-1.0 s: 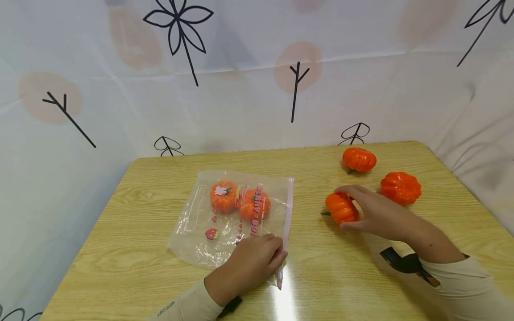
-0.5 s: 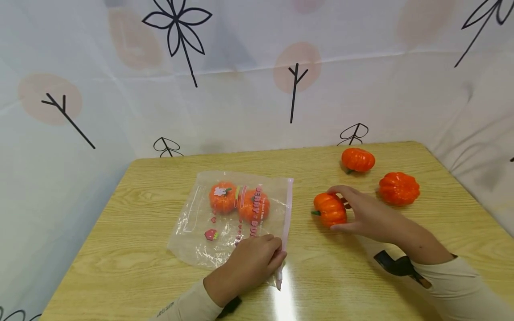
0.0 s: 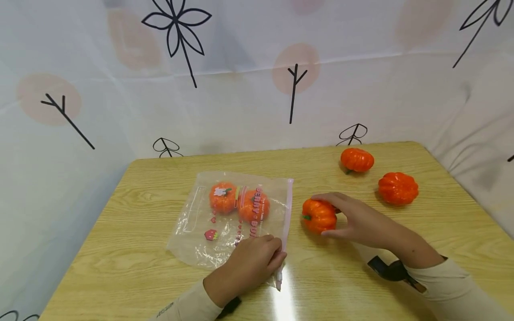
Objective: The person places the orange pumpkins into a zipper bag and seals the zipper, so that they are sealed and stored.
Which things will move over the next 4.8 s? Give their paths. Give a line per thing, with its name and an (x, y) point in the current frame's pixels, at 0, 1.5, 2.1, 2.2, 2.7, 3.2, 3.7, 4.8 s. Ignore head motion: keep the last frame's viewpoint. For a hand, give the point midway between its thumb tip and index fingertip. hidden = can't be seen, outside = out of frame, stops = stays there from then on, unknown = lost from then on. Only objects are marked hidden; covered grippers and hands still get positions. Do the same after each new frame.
small orange pumpkin: (319, 216) (301, 227) (291, 228) (290, 228) (286, 230) (283, 224) (281, 225) (275, 226)
right hand: (324, 216) (312, 225) (302, 224) (301, 225) (296, 227) stops

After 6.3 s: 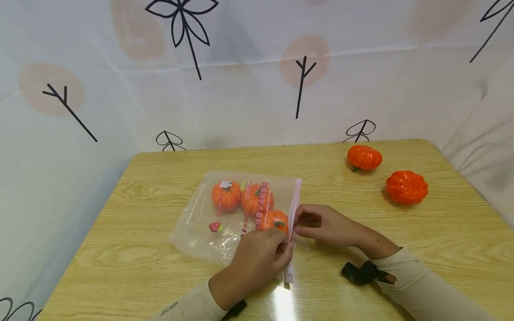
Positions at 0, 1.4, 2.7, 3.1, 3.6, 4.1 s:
small orange pumpkin: (274, 225) (262, 223) (254, 221) stops
right hand: (302, 229) (296, 232) (352, 164) (353, 160) (360, 162) (367, 161)

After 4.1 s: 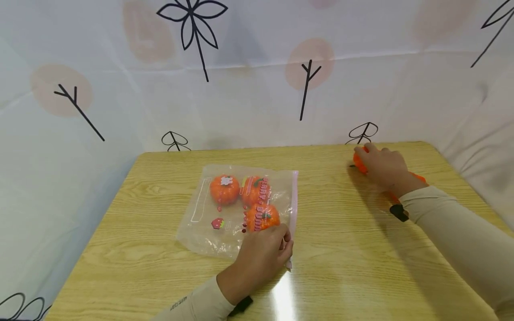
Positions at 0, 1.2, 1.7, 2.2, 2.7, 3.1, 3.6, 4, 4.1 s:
small orange pumpkin: (367, 160) (331, 191) (314, 203) (305, 209) (296, 209) (294, 213) (289, 216) stops
right hand: (370, 162) (335, 194) (319, 207) (310, 211) (306, 211) (305, 213) (302, 213) (304, 217) (303, 218)

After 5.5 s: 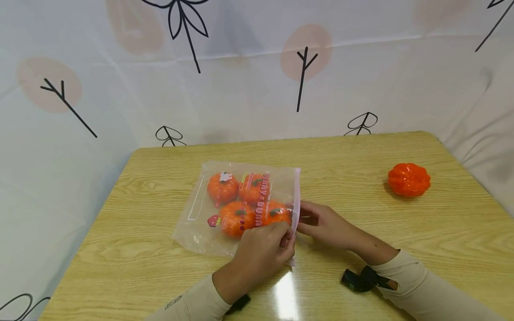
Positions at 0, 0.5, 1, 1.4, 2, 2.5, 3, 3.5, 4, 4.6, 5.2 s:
small orange pumpkin: (273, 217) (264, 219) stops
small orange pumpkin: (409, 180) (409, 180) (409, 180) (409, 180) (409, 180) (409, 180) (408, 180) (403, 178) (382, 177) (370, 180) (357, 184)
right hand: (296, 215) (293, 223) (293, 226) (309, 210) (356, 182) (388, 168) (398, 167) (398, 173) (382, 175) (369, 176) (357, 179)

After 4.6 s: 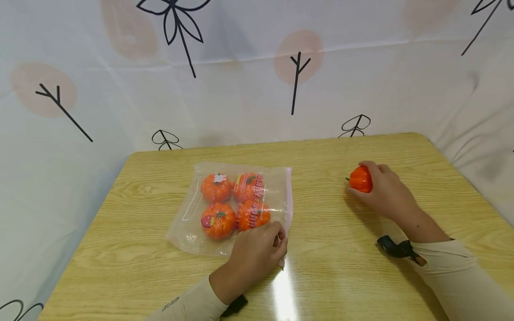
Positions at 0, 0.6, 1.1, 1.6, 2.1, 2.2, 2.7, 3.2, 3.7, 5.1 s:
clear zipper bag with pink print: (234, 211) (234, 212) (235, 211) (235, 212) (237, 212) (237, 212) (239, 213) (242, 214) (243, 215) (246, 216)
small orange pumpkin: (363, 180) (350, 184) (336, 193) (320, 203) (313, 209) (312, 209) (308, 212) (304, 213) (300, 214) (291, 218)
left hand: (292, 243) (291, 243) (288, 243) (289, 244) (291, 245) (290, 245) (293, 246) (296, 247) (297, 250) (300, 253)
right hand: (362, 177) (351, 180) (337, 189) (321, 201) (314, 207) (313, 207) (309, 209) (308, 210) (305, 211) (304, 216)

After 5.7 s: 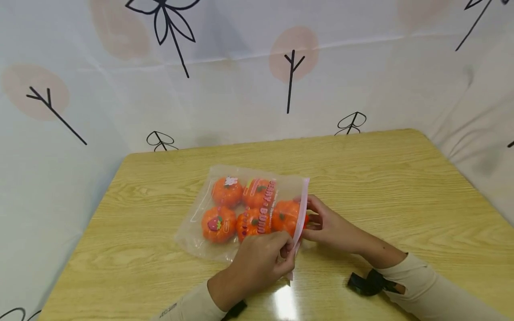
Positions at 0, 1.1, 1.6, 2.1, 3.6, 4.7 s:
small orange pumpkin: (289, 218) (286, 217) (285, 218) (284, 219) (281, 219) (269, 216)

